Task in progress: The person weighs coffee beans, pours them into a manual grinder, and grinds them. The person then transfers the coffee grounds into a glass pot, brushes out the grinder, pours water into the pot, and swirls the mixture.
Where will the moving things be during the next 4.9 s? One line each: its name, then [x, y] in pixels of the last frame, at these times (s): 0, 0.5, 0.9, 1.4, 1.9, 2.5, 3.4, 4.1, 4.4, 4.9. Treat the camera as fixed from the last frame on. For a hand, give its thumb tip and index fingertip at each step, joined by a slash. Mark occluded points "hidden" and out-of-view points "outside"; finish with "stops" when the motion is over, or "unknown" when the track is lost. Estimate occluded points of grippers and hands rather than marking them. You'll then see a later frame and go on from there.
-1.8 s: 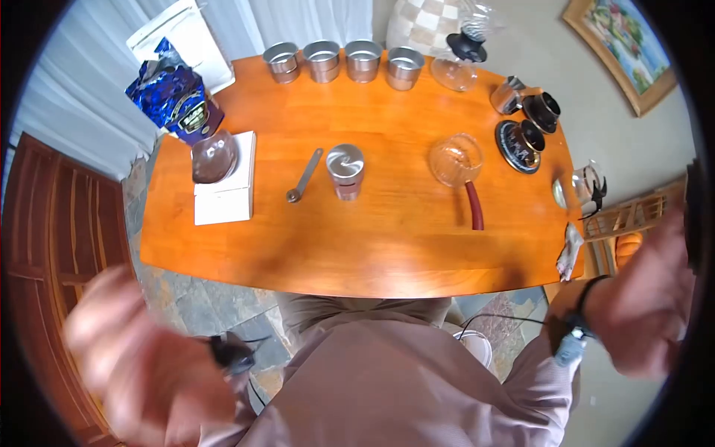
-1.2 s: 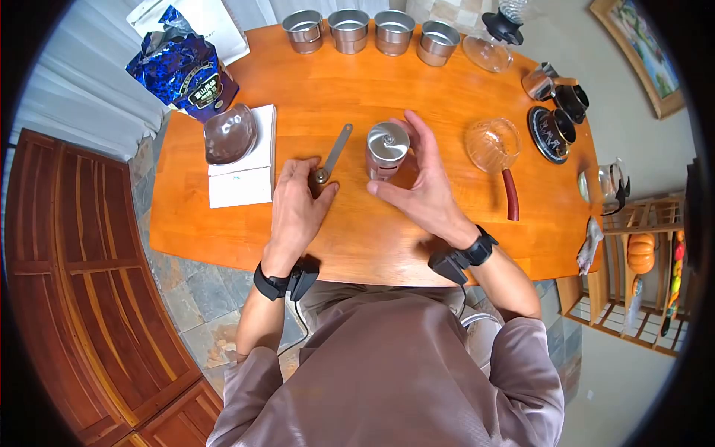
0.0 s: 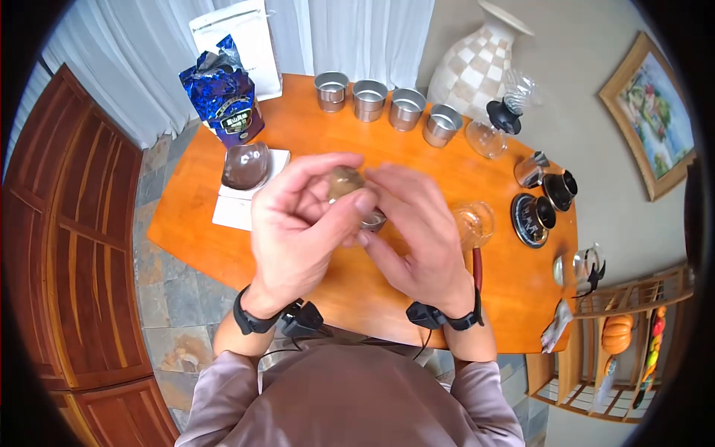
metal grinder crank handle with knob: [351, 186] [408, 197] [398, 205] [395, 207] [404, 187] [396, 192] [415, 193] [412, 199] stops
right hand: [376, 225]/[379, 188] [410, 200]/[408, 210] [400, 206]/[400, 223] [394, 207]/[392, 216] [394, 193]/[391, 192] [382, 198]/[381, 200] [425, 167]/[420, 171] [439, 159]/[424, 164] [442, 163]/[429, 169] [444, 159]/[433, 168]

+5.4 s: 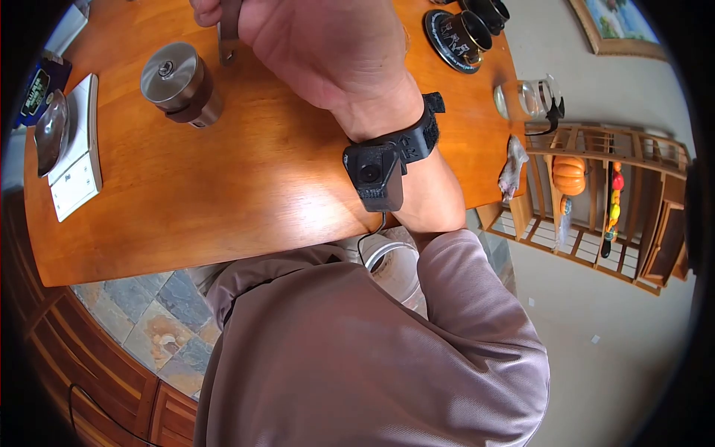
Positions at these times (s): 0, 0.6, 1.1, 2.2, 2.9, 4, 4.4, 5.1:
metal grinder crank handle with knob: [229, 17] [233, 28] [227, 27] [221, 35] [220, 41] [237, 5] [243, 8] [192, 89]

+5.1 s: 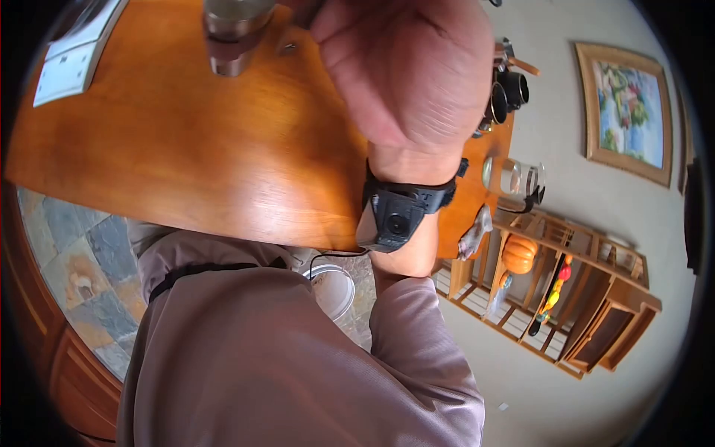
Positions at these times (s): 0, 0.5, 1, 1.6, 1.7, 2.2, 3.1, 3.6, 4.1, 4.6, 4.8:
metal grinder crank handle with knob: [301, 20] outside [302, 80] [297, 91] stops
right hand: outside outside/[333, 1] [320, 73]/[331, 79] [646, 111]/[640, 89] [641, 110]/[635, 85] [624, 91]/[622, 57] [614, 244]/[647, 158] unknown

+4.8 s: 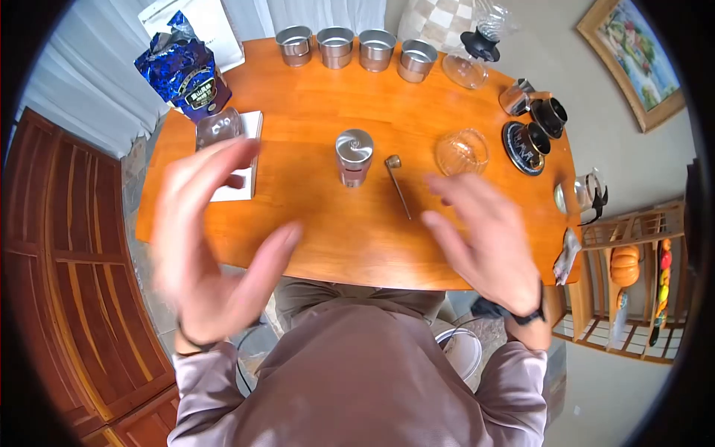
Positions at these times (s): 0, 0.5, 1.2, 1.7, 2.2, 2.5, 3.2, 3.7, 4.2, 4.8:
metal grinder crank handle with knob: [398, 188] [411, 175] [384, 139] [392, 149] [398, 149] [394, 129] [393, 163] [417, 230] [363, 236] hidden
steel manual coffee grinder: [354, 156] [355, 154] [358, 155] [358, 155] [359, 154] [355, 154] [357, 162] [384, 205] [386, 224] [382, 249]
left hand: [285, 231]/[238, 142] [375, 179]/[343, 116] [379, 171]/[366, 136] [380, 172]/[368, 136] [380, 173]/[368, 140] [377, 169]/[365, 141] [381, 174]/[368, 139] [404, 222]/[398, 194] [407, 252]/[406, 236] [395, 241]/[393, 227]
right hand: [441, 221]/[446, 184] [408, 169]/[411, 172] [403, 127]/[410, 99] [413, 144]/[414, 136] [417, 143]/[417, 137] [401, 115]/[400, 108] [415, 178]/[421, 167] [430, 267]/[452, 256] [302, 286]/[334, 270] [293, 207]/[318, 199]

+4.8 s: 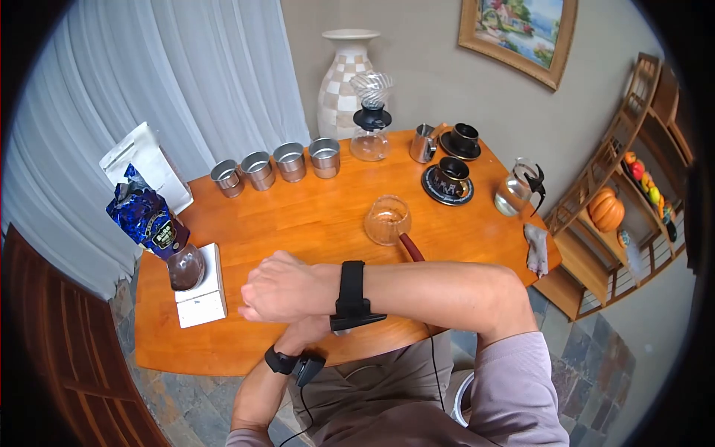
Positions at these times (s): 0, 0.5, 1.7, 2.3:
steel manual coffee grinder: [342, 326] [344, 327] [335, 289] hidden
left hand: [350, 315]/[345, 305] [361, 311]/[352, 287] [353, 292]/[344, 282] [355, 292]/[353, 280]
right hand: [248, 310]/[268, 300] [253, 287]/[282, 280] [391, 293]/[424, 296] [255, 316]/[269, 299]

